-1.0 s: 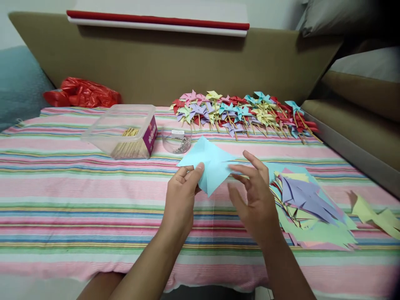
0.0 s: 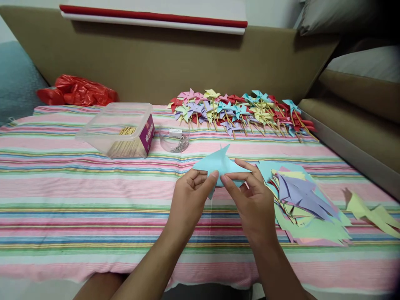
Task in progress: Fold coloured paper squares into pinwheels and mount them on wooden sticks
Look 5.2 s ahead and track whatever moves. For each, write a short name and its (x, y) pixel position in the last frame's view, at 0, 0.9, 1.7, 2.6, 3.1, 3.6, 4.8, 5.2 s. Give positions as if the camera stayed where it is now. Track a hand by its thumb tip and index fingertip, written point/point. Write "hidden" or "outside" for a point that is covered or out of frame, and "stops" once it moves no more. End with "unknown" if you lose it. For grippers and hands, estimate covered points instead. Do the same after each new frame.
light blue paper pinwheel: (220, 168) (230, 180) (228, 194) (227, 177) (216, 170) (217, 168) (222, 169) (227, 176)
left hand: (222, 171)/(216, 181) (228, 182)/(219, 191) (225, 195)/(219, 198) (223, 173)/(218, 188) (212, 166)/(206, 181) (214, 168)/(208, 179) (223, 172)/(212, 189) (224, 176)/(220, 186)
right hand: (225, 176)/(225, 177) (234, 180)/(227, 176) (225, 192)/(219, 180) (227, 176)/(226, 177) (241, 182)/(240, 165) (225, 184)/(222, 184) (224, 179)/(226, 183) (229, 178)/(225, 175)

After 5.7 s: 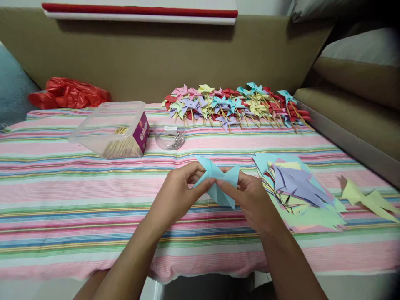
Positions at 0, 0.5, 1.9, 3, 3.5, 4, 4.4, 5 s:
light blue paper pinwheel: (218, 179) (223, 169) (218, 165) (210, 162) (212, 162) (210, 161) (211, 183) (153, 176)
left hand: (217, 178)/(217, 179) (210, 165)/(215, 156) (218, 167)/(211, 181) (210, 164)/(205, 177) (212, 165)/(202, 181) (209, 164)/(203, 178) (207, 183)/(200, 198) (140, 170)/(163, 184)
right hand: (217, 179)/(213, 176) (225, 167)/(221, 169) (220, 167)/(216, 167) (220, 171)/(219, 172) (218, 172)/(218, 175) (222, 168)/(222, 173) unknown

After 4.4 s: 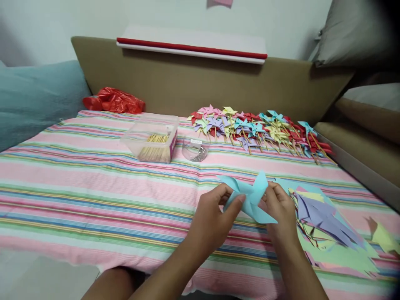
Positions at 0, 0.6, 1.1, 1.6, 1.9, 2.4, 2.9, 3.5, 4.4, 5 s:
light blue paper pinwheel: (249, 197) (209, 182) (202, 183) (196, 178) (166, 154) (202, 157) (208, 163) (214, 165) (244, 179) (245, 182)
small metal pin: hidden hidden hidden hidden hidden (245, 194) hidden hidden (241, 186) (245, 189)
left hand: (246, 196)/(238, 209) (203, 176)/(212, 190) (196, 178)/(205, 194) (188, 170)/(200, 186) (164, 154)/(170, 154) (203, 157)/(203, 158) (212, 162)/(207, 165) (213, 164)/(215, 170) (239, 183)/(227, 199) (243, 188)/(236, 199)

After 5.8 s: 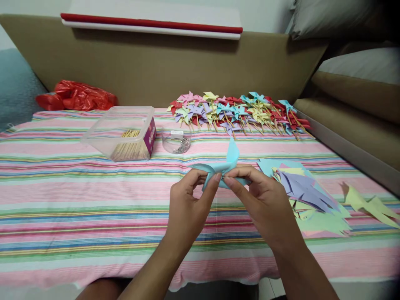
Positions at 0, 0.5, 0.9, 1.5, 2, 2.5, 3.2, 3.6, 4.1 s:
light blue paper pinwheel: (223, 170) (225, 169) (225, 168) (226, 170) (226, 172) (227, 172) (224, 175) (224, 176) (224, 183)
left hand: (219, 178)/(215, 188) (223, 178)/(222, 184) (223, 179)/(221, 184) (221, 180)/(222, 178) (221, 180)/(222, 177) (222, 179)/(219, 182) (221, 180)/(222, 181) (227, 179)/(223, 188) (223, 189)/(218, 193)
right hand: (228, 177)/(225, 178) (229, 175)/(233, 173) (229, 176)/(227, 163) (228, 175)/(221, 170) (228, 176)/(222, 168) (228, 174)/(223, 170) (227, 180)/(221, 173) (226, 179)/(220, 179) (225, 187)/(220, 185)

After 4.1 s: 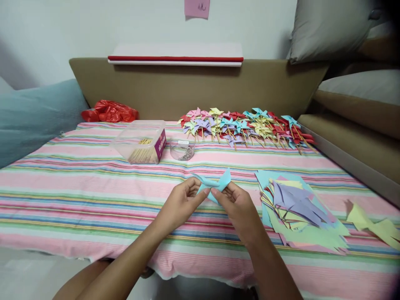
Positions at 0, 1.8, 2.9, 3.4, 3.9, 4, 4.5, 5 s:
light blue paper pinwheel: (213, 185) (226, 175) (210, 176) (196, 187) (194, 185) stops
wooden stick: hidden hidden (193, 177) (197, 181) (199, 185) (199, 184) (199, 185) (201, 190)
right hand: (213, 187)/(211, 187) (224, 177)/(217, 176) (216, 182)/(211, 180) (206, 192)/(205, 190) (205, 190)/(202, 188) stops

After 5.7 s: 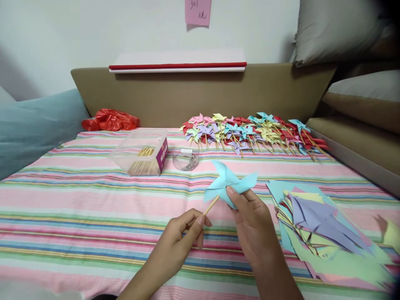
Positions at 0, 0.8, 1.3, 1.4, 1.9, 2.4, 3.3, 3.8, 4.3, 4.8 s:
light blue paper pinwheel: (228, 184) (216, 163) (227, 155) (227, 154) (222, 148) (220, 144) stops
wooden stick: (209, 208) (208, 186) (233, 171) (232, 167) (227, 156) stops
small metal pin: hidden (216, 162) (228, 154) (227, 154) (221, 148) (220, 144) (224, 144) stops
left hand: (205, 217)/(211, 229) (209, 200)/(212, 219) (237, 225)/(236, 239) (236, 230)/(236, 242) (232, 223)/(231, 239) (232, 227)/(232, 240) (234, 233)/(235, 247) (239, 234)/(238, 247) (240, 233)/(237, 246) (241, 232)/(239, 244)
right hand: (229, 187)/(228, 178) (204, 194)/(199, 205) (233, 167)/(230, 175) (230, 164)/(229, 166) (224, 158)/(228, 157) (224, 157)/(229, 155) (245, 173)/(247, 175) (282, 214)/(287, 199) (305, 217)/(297, 205) (303, 220)/(302, 204)

